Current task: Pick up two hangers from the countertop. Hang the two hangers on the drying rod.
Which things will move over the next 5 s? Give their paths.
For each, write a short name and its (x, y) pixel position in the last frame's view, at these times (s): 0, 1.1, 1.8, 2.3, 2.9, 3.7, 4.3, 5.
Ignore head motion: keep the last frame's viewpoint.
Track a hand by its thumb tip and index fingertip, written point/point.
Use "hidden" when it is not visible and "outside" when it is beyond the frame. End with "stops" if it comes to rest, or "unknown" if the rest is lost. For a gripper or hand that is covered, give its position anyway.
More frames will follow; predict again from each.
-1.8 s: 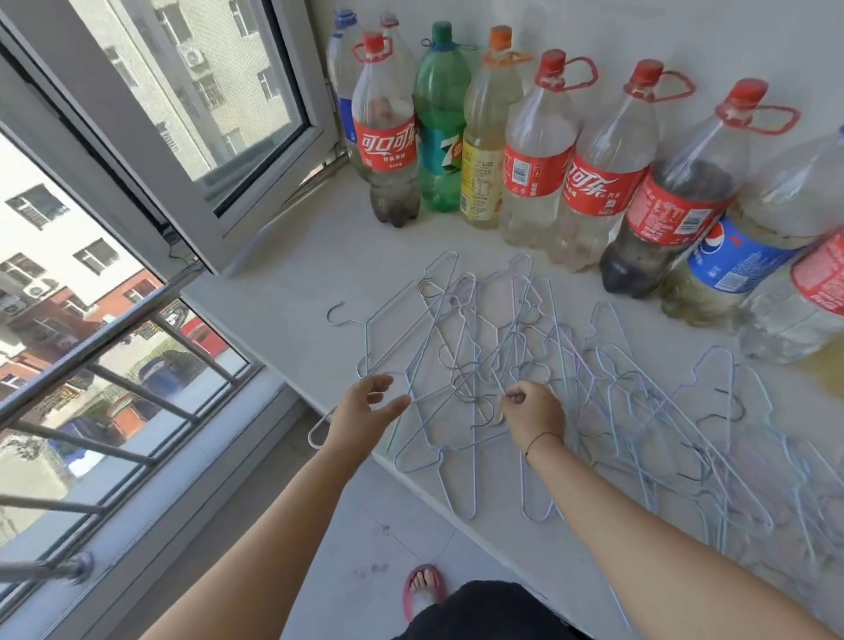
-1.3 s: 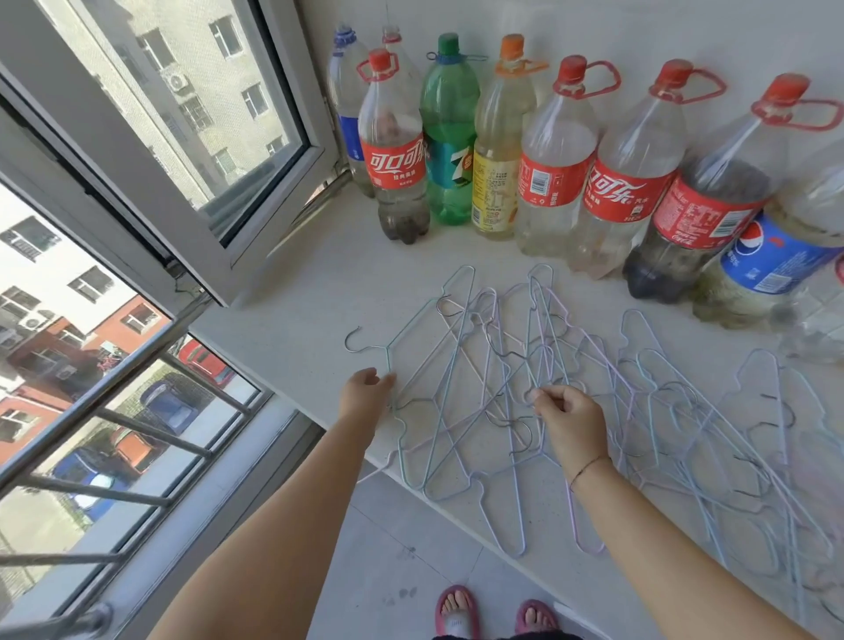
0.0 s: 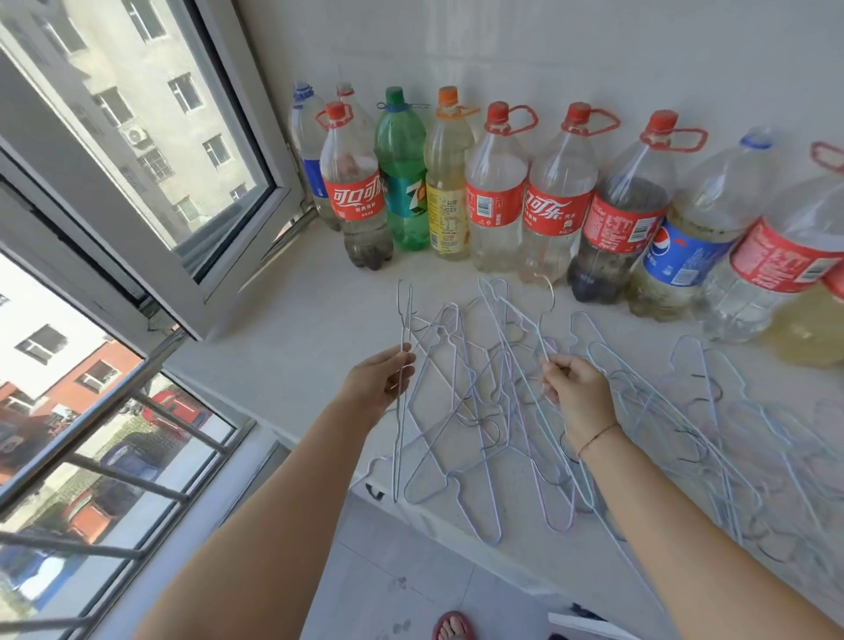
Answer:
pale blue wire hanger: (401, 389) outside hidden hidden hidden hidden hidden hidden
pale blue wire hanger: (561, 422) outside hidden hidden hidden hidden hidden hidden
left hand: (406, 358)/(412, 349) outside unknown
right hand: (544, 363)/(541, 362) outside unknown

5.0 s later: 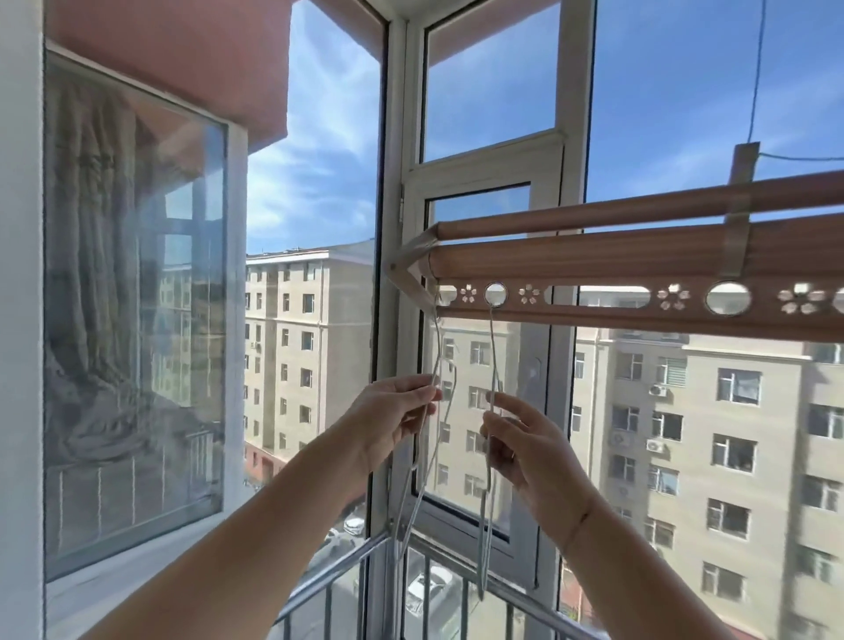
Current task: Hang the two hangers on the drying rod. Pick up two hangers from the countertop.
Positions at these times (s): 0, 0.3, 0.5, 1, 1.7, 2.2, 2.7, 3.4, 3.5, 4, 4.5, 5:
pale blue wire hanger: (429, 429) (446, 437) (436, 443) (430, 441) (430, 441) hidden hidden hidden hidden hidden hidden hidden
pale blue wire hanger: (489, 455) (502, 464) (497, 468) (514, 472) (514, 472) hidden hidden hidden hidden hidden hidden hidden
left hand: (431, 396)/(441, 384) (447, 397)/(456, 388) (441, 402)/(452, 394) (378, 469)/(387, 471) outside unknown
right hand: (481, 417)/(482, 393) (495, 418)/(492, 398) (492, 419)/(488, 401) (517, 517)/(512, 507) outside unknown

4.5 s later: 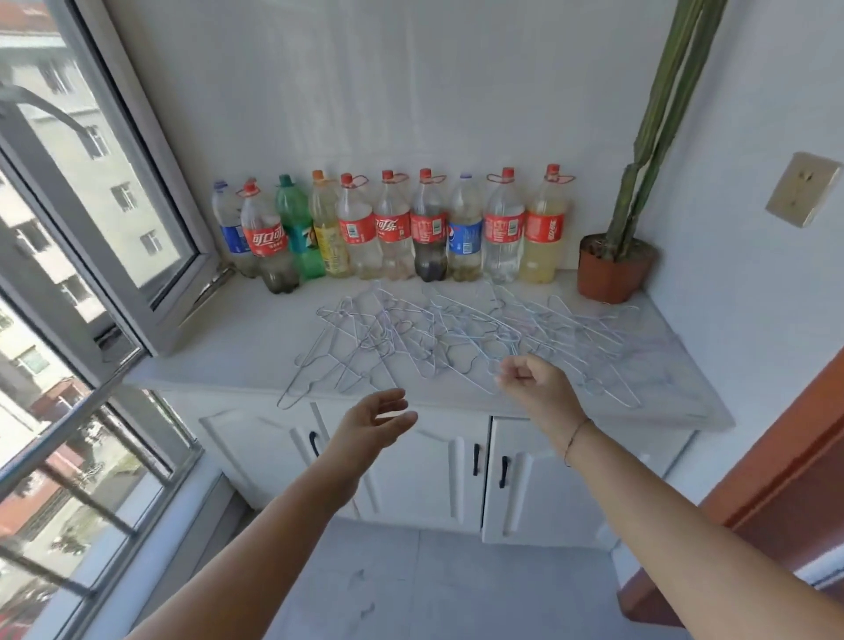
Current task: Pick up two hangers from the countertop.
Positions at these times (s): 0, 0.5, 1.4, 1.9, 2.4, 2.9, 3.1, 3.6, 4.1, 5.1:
mint green wire hanger: hidden hidden (467, 331) (464, 328) (481, 296) (450, 309) (440, 307) (434, 324) (433, 322) (409, 297)
light blue wire hanger: hidden hidden hidden hidden hidden hidden (489, 311) (489, 322) (487, 320) (467, 281)
left hand: (417, 418)/(408, 392) (419, 334)/(414, 330) (427, 333)/(418, 334) (420, 329)/(412, 329) (457, 301)/(458, 302) (449, 296)/(450, 298) (441, 297)/(441, 297) (433, 304)/(432, 304) (432, 308)/(431, 306) (404, 286)/(405, 278)
right hand: (497, 376)/(499, 367) (472, 327)/(473, 321) (454, 337)/(453, 336) (452, 332)/(455, 331) (474, 281)/(472, 280) (458, 303)/(447, 301) (469, 314)/(467, 316) (476, 332)/(476, 335) (468, 327)/(473, 326) (445, 257)/(437, 254)

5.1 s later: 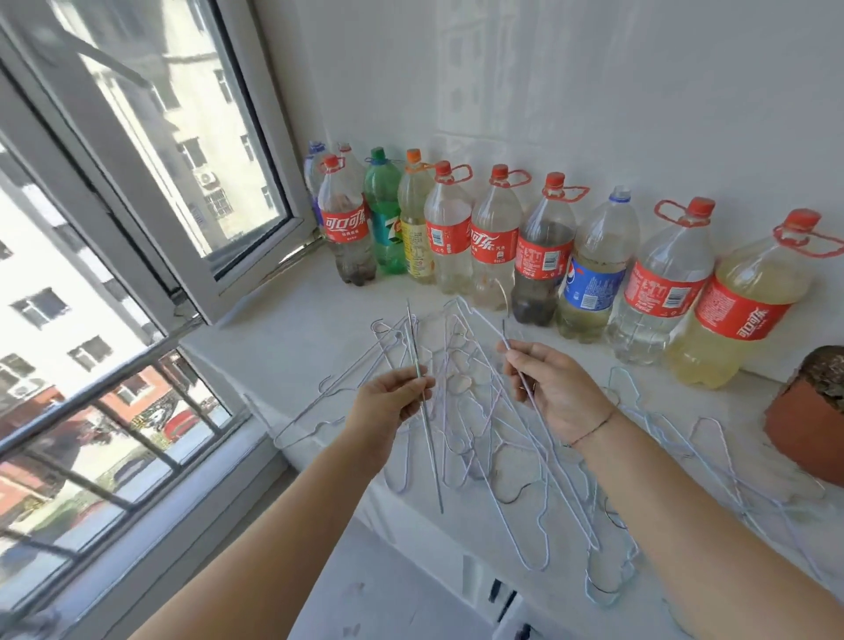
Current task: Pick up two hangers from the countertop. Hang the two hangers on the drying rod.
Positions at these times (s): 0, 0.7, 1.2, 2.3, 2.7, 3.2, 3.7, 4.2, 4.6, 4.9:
mint green wire hanger: (425, 406) outside hidden hidden hidden hidden hidden hidden hidden hidden
light blue wire hanger: (527, 416) outside hidden hidden hidden hidden hidden hidden hidden hidden
left hand: (425, 384)/(429, 373) outside unknown
right hand: (508, 355)/(496, 348) (130, 601)/(92, 626) unknown

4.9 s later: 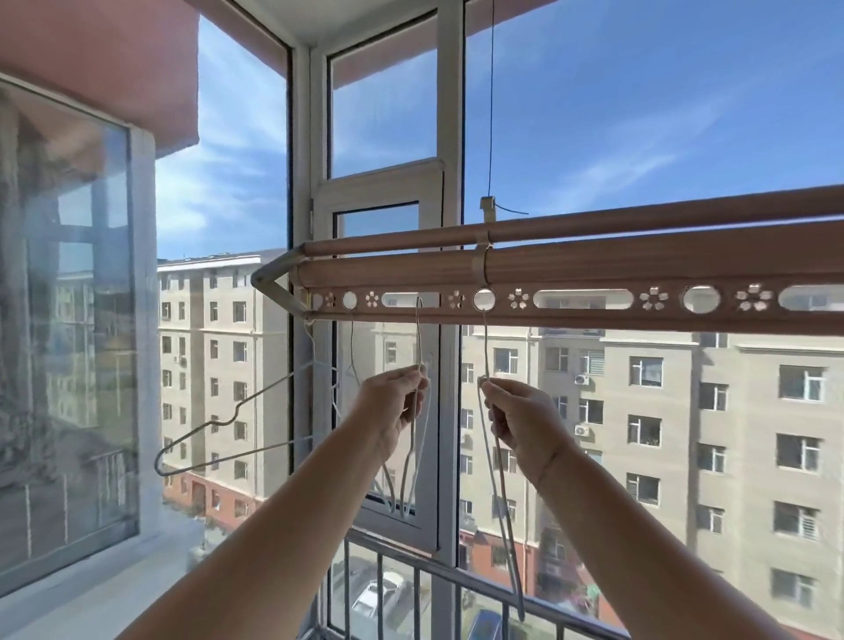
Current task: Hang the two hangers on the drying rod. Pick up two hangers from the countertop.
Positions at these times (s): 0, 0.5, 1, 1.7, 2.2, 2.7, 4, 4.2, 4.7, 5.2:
left hand: (416, 378)/(428, 375) (406, 389)/(417, 389) (396, 360)/(402, 354) outside unknown
right hand: (483, 387)/(474, 387) (476, 387)/(467, 388) (503, 400)/(497, 404) outside unknown

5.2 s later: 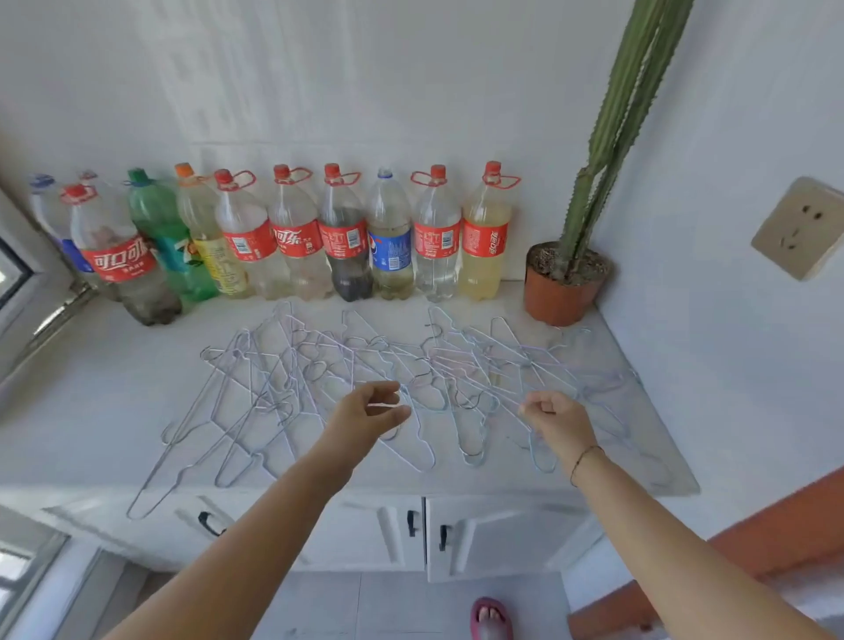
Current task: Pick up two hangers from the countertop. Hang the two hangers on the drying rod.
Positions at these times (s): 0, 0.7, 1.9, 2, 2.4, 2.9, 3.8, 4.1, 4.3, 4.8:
light teal wire hanger: (514, 383) (516, 379) (452, 366) (444, 375) (425, 375) (423, 377) (341, 416) (261, 544) outside hidden
whitish wire hanger: hidden hidden hidden hidden (488, 388) (487, 370) (396, 361) (331, 440) (240, 609) hidden
left hand: (408, 409)/(402, 387) (457, 359)/(450, 349) (458, 348)/(462, 338) (446, 349)/(450, 338) (423, 353)/(427, 340) (424, 351)/(427, 339) (326, 381)/(323, 365) (228, 511)/(219, 484) outside unknown
right hand: (522, 409)/(524, 404) (516, 373)/(527, 385) (476, 334)/(473, 332) (501, 342)/(499, 340) (501, 396)/(503, 392) (498, 370)/(500, 369) (383, 340)/(374, 338) (306, 425)/(290, 424) (193, 605)/(166, 617) unknown

